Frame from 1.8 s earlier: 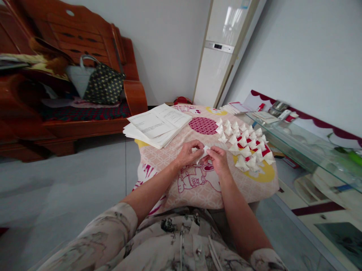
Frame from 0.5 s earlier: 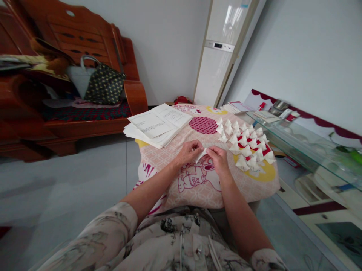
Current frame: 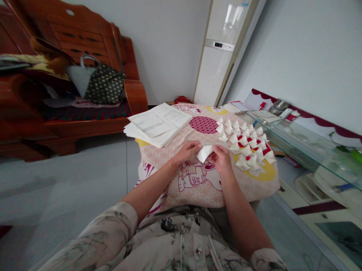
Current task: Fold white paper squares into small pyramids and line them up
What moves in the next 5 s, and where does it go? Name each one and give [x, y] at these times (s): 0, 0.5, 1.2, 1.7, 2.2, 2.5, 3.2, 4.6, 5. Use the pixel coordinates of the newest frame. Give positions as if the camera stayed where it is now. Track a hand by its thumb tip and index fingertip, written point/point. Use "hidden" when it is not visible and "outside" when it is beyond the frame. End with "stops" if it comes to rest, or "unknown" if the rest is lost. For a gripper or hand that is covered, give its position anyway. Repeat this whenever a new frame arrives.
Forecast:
left hand: [204, 146]/[199, 153] [202, 145]/[202, 142] [196, 138]/[201, 137] [200, 145]/[198, 147] [206, 154]/[204, 150] [207, 153]/[203, 148] [205, 151]/[203, 152] [205, 148]/[202, 150] [206, 148]/[201, 151]
right hand: [212, 147]/[212, 152] [213, 147]/[213, 151] [209, 150]/[210, 152] [209, 150]/[207, 147] [208, 149]/[207, 149] [207, 149]/[206, 148] [205, 150]/[208, 153] [207, 149]/[204, 151] [205, 150]/[203, 153]

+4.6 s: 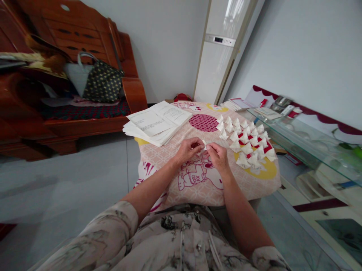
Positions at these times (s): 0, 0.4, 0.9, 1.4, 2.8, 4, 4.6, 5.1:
folded white paper piece: [204, 146] [204, 146] [200, 145] [198, 148] [208, 157] [199, 155] stops
left hand: [205, 147]/[202, 148] [206, 146]/[202, 149] [197, 135]/[198, 137] [200, 145]/[201, 142] [209, 156]/[211, 156] [200, 141]/[202, 143] [203, 147]/[203, 140] [205, 152]/[206, 143]
right hand: [207, 147]/[205, 150] [205, 149]/[204, 152] [201, 155]/[197, 157] [202, 153]/[200, 155] [213, 150]/[215, 149] [206, 155]/[205, 156] [204, 152]/[203, 154] [205, 151]/[205, 155]

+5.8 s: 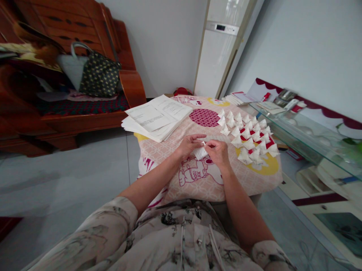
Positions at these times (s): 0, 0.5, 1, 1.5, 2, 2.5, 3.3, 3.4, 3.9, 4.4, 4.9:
folded white paper piece: [200, 152] [200, 150] [200, 145] [201, 147] [209, 143] [208, 145] [210, 144] [209, 145] [209, 145] [206, 146] [206, 146]
left hand: [206, 145]/[207, 137] [203, 141]/[202, 132] [202, 137]/[201, 128] [204, 139]/[203, 129] [208, 142]/[203, 143] [208, 141]/[202, 144] [213, 148]/[208, 150] [213, 150]/[209, 150] [214, 151]/[209, 154] stops
right hand: [205, 145]/[205, 150] [210, 143]/[206, 143] [204, 146]/[205, 151] [205, 146]/[205, 151] [215, 142]/[214, 146] [213, 143]/[212, 147] [214, 143]/[213, 145] [214, 143]/[213, 146] [214, 143]/[214, 148] [212, 144]/[212, 149] [211, 144]/[211, 149]

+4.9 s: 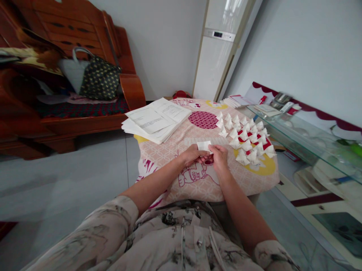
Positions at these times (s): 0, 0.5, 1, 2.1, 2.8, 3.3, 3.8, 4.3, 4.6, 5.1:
folded white paper piece: [204, 147] [203, 152] [199, 150] [202, 142] [204, 144] [204, 144] [203, 144] [200, 142] [202, 137] [203, 147]
left hand: [213, 154]/[209, 155] [207, 142]/[204, 147] [201, 140]/[196, 144] [200, 136]/[199, 137] [199, 146]/[205, 144] [200, 146]/[205, 144] [200, 143]/[202, 144] [198, 137]/[201, 136] [199, 138]/[200, 132] [199, 149]/[198, 133]
right hand: [209, 146]/[209, 150] [207, 147]/[208, 152] [205, 148]/[206, 155] [207, 141]/[210, 144] [206, 144]/[207, 144] [207, 143]/[208, 144] [208, 144]/[207, 145] [206, 137]/[207, 140] [206, 137]/[210, 142] [206, 141]/[208, 146]

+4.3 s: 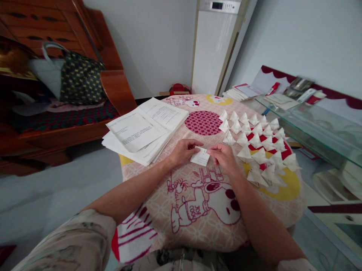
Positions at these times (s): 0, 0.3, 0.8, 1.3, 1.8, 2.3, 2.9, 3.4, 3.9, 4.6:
folded white paper piece: [201, 157] [203, 150] [205, 163] [205, 162] [203, 163] [203, 163] [203, 166] stops
left hand: [199, 150]/[202, 147] [199, 152]/[201, 143] [200, 167]/[198, 142] [200, 164]/[200, 169] [199, 170]/[202, 166] [200, 163]/[200, 165] [199, 167]/[203, 160] [198, 160]/[196, 164] stops
right hand: [208, 151]/[210, 153] [209, 150]/[213, 156] [209, 155]/[212, 162] [210, 155]/[208, 157] [206, 169]/[206, 172] [209, 165]/[208, 171] [209, 166]/[210, 173] [211, 164]/[210, 168] [213, 164]/[213, 167] [213, 164]/[214, 168]

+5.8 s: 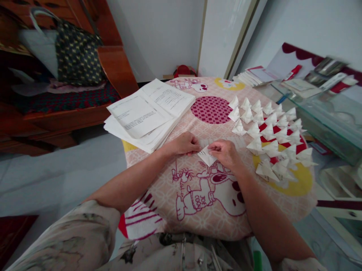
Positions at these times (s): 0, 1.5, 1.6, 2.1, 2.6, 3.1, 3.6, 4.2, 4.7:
folded white paper piece: [207, 156] [208, 155] [208, 155] [207, 154] [210, 153] [208, 150] [208, 149] [210, 153] [213, 154]
left hand: [200, 149]/[195, 154] [202, 157]/[201, 161] [200, 157]/[200, 161] [200, 147]/[202, 145] [211, 148]/[206, 150] [215, 146]/[209, 152] [215, 144]/[211, 149] [216, 145]/[210, 151] [216, 143]/[207, 151]

